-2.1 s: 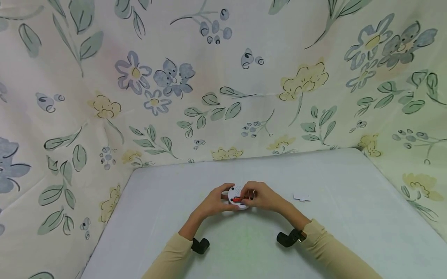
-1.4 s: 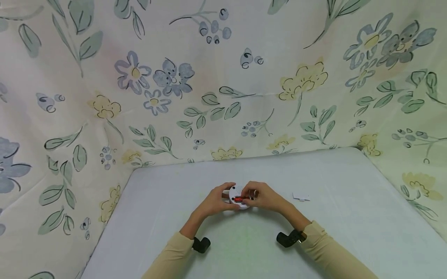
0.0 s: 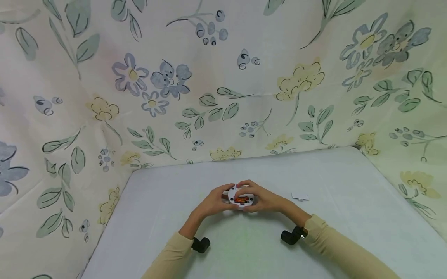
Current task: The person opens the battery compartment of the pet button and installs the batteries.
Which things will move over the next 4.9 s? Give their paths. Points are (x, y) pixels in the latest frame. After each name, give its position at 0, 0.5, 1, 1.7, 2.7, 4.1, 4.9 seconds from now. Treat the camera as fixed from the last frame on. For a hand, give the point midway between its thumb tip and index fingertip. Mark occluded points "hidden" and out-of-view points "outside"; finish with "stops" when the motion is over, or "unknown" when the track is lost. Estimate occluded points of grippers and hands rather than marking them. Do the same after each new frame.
white battery cover: (300, 197) (300, 197) (300, 197) (300, 197) (300, 197) (301, 195) (294, 189)
right hand: (239, 207) (239, 208) (242, 204) (265, 191) (299, 193) (302, 198) (295, 191)

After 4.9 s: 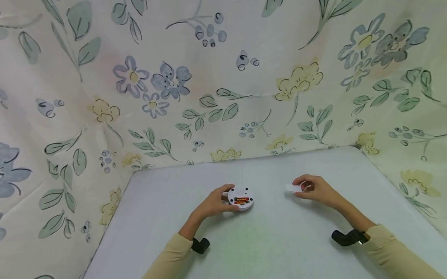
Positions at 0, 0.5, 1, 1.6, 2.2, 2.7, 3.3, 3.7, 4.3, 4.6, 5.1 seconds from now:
white battery cover: (294, 188) (277, 188) (259, 192) (245, 198) (242, 200) stops
right hand: (295, 191) (278, 191) (258, 195) (245, 201) (243, 206) (244, 204) (245, 205) (242, 203) (242, 195) stops

